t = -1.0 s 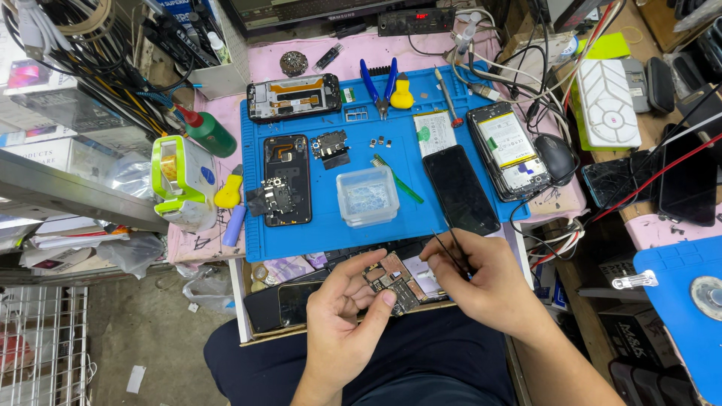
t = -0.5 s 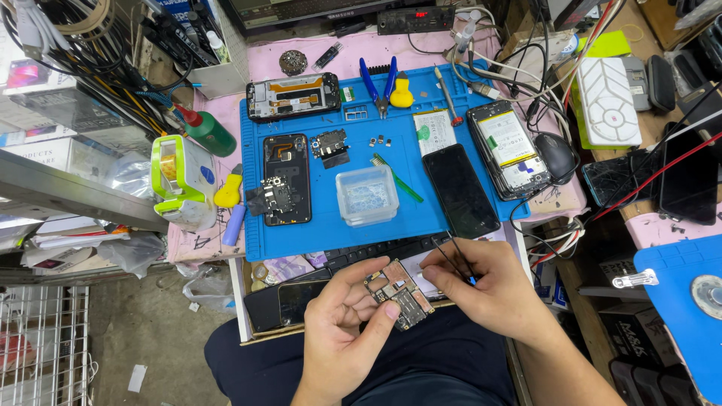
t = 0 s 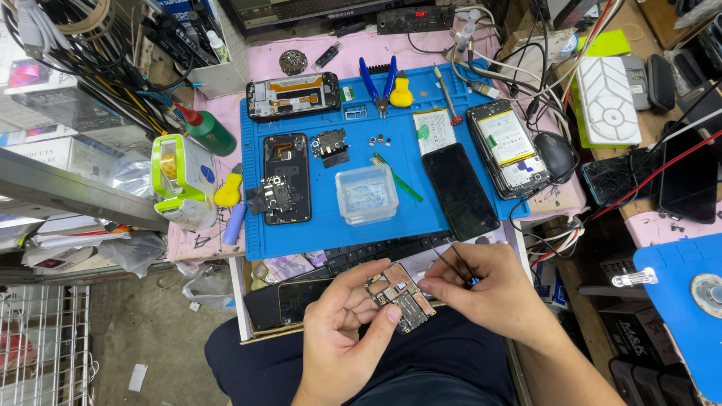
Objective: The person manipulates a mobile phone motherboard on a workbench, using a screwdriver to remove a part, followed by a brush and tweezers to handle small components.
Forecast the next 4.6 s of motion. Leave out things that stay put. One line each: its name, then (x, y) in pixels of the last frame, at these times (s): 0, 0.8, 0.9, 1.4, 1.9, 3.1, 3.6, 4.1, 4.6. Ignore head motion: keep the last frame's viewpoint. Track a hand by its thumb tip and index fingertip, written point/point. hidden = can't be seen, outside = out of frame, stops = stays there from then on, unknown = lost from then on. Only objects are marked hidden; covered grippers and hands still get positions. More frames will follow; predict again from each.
phone motherboard: (400, 297) (402, 298) (400, 296) (389, 286) (390, 287) (388, 298) (378, 288) (386, 286) (390, 291)
black tweezers: (460, 267) (449, 264) (448, 265) (439, 295) (440, 299) (443, 283) (436, 293) (422, 289) (422, 289)
left hand: (396, 307)/(386, 262) (399, 308)/(393, 264) (396, 305)/(388, 262) (387, 296)/(380, 255) (386, 298)/(379, 257) (385, 303)/(390, 264) (373, 290)/(372, 255) (376, 288)/(384, 255) (382, 292)/(391, 258)
right hand: (426, 282)/(431, 275) (427, 279)/(415, 268) (436, 277)/(415, 255) (431, 299)/(412, 267) (429, 305)/(413, 269) (438, 286)/(426, 259) (431, 307)/(420, 274) (450, 290)/(430, 269) (443, 282)/(429, 270)

